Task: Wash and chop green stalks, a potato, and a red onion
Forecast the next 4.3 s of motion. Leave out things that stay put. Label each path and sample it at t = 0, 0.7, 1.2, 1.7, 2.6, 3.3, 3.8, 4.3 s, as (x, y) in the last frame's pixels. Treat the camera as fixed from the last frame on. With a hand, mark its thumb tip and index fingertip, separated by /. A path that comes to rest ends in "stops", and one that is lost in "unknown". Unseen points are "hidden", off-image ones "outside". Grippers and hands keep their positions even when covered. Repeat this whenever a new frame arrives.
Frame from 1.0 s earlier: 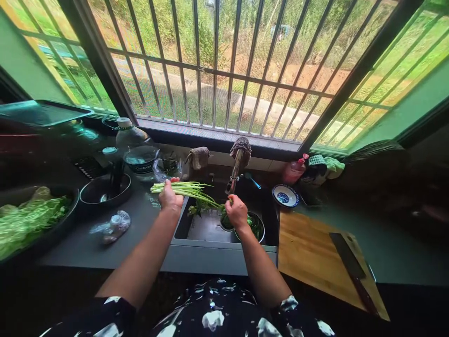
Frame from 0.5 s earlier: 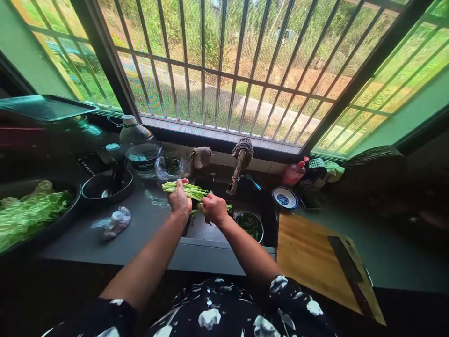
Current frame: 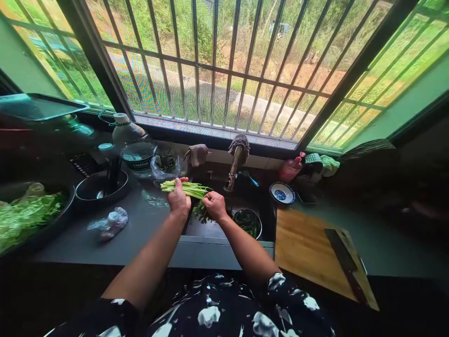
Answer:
bunch of green stalks: (185, 189) (188, 185) (189, 187) (190, 180) (193, 183) (193, 186) (193, 187) (184, 180)
left hand: (178, 177)/(181, 182) (167, 181)/(172, 179) (169, 182)/(174, 180) (166, 182)/(170, 176) (176, 172)/(177, 170) (182, 175)/(185, 173) (183, 174)/(184, 174) (165, 170)/(170, 169)
right hand: (206, 199)/(204, 203) (209, 203)/(208, 197) (205, 200)/(202, 201) (211, 202)/(209, 203) (228, 195)/(223, 194) (211, 199)/(210, 200) (214, 194)/(214, 196) (236, 188)/(235, 189)

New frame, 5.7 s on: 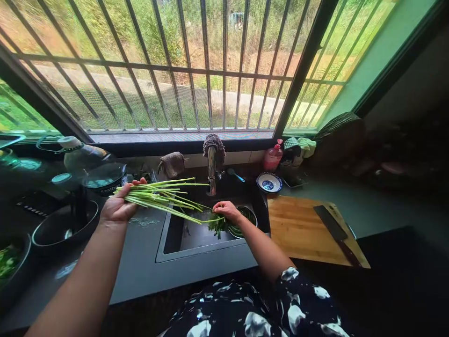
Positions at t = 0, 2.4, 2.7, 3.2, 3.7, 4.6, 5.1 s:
bunch of green stalks: (156, 195) (159, 189) (157, 184) (156, 183) (151, 192) (159, 196) (153, 201)
left hand: (128, 185)/(131, 182) (129, 182)/(132, 181) (123, 179)/(128, 177) (125, 177)/(127, 176) (121, 185)/(122, 184) (141, 184)/(142, 183) (136, 187)/(137, 187)
right hand: (214, 211)/(213, 211) (197, 213)/(196, 215) (202, 215)/(199, 218) (194, 212)/(193, 212) (211, 212)/(209, 213) (198, 204)/(199, 203) (205, 211)/(201, 210)

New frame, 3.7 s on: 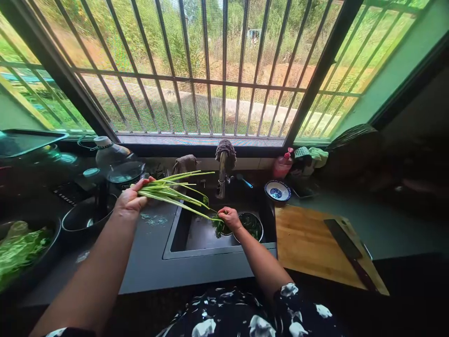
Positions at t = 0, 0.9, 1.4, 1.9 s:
left hand: (143, 181)/(144, 180) (160, 181)/(161, 181) (156, 184)/(157, 184) (161, 184)/(162, 185)
right hand: (219, 214)/(218, 215) (208, 205)/(209, 204) (214, 212)/(210, 211) (215, 216)/(214, 215)

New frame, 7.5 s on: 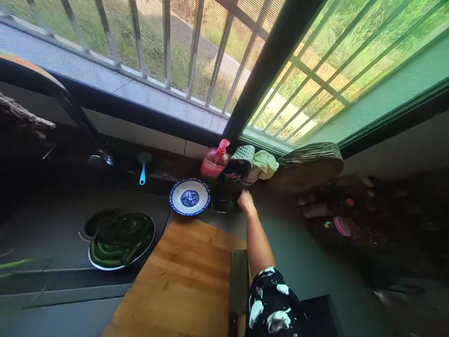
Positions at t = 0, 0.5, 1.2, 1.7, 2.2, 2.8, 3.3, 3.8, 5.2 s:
bunch of green stalks: hidden outside outside outside outside outside outside (44, 291) (198, 272)
right hand: (238, 200)/(238, 192) (199, 207)/(197, 202) outside outside outside outside (12, 281)/(18, 266) (226, 325)/(235, 314) (236, 327)/(233, 321)

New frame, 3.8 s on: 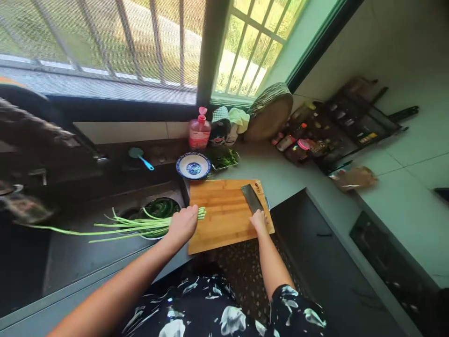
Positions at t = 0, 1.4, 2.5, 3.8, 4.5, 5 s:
bunch of green stalks: (151, 226) (225, 205) (224, 207) (230, 203) (240, 198) (239, 199)
cleaver with dark red handle: (253, 203) (250, 203) (229, 208) (256, 203) (259, 195) (255, 195)
left hand: (195, 216)/(196, 217) (244, 208)/(244, 196) (226, 215)/(224, 203) (219, 210)/(219, 212) (245, 209)/(240, 189) (243, 206)/(242, 193)
right hand: (254, 217)/(257, 212) (260, 215)/(257, 215) (240, 222)/(239, 222) (265, 216)/(263, 219) (266, 209)/(267, 206) (261, 206)/(264, 201)

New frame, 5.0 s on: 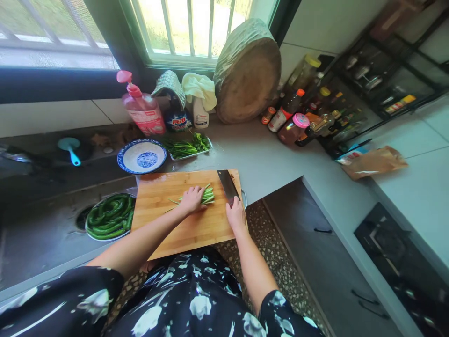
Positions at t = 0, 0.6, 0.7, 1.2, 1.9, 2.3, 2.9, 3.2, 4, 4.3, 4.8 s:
bunch of green stalks: (201, 197) (200, 199) (200, 199) (197, 203) (196, 201) (197, 201) (197, 201) (192, 203) (195, 202) (194, 203) (191, 204)
cleaver with dark red handle: (229, 189) (216, 196) (215, 198) (217, 197) (205, 202) (205, 201) (202, 198) (197, 205) (192, 203) (192, 203) (177, 212)
left hand: (206, 206)/(207, 189) (204, 205)/(205, 192) (203, 205)/(205, 193) (197, 209)/(199, 195) (199, 205)/(199, 195) (199, 205)/(199, 196) (198, 207)/(198, 195) (188, 213)/(188, 196) (189, 212)/(191, 200) (187, 214)/(186, 198) (175, 218)/(176, 207)
right hand: (229, 205)/(234, 199) (221, 212)/(219, 210) (219, 214)/(218, 211) (221, 215)/(221, 216) (212, 225)/(211, 217) (209, 220)/(210, 213) (208, 213)/(209, 210) (203, 223)/(205, 220) (198, 223)/(200, 217) (199, 220)/(201, 217) (186, 235)/(187, 229)

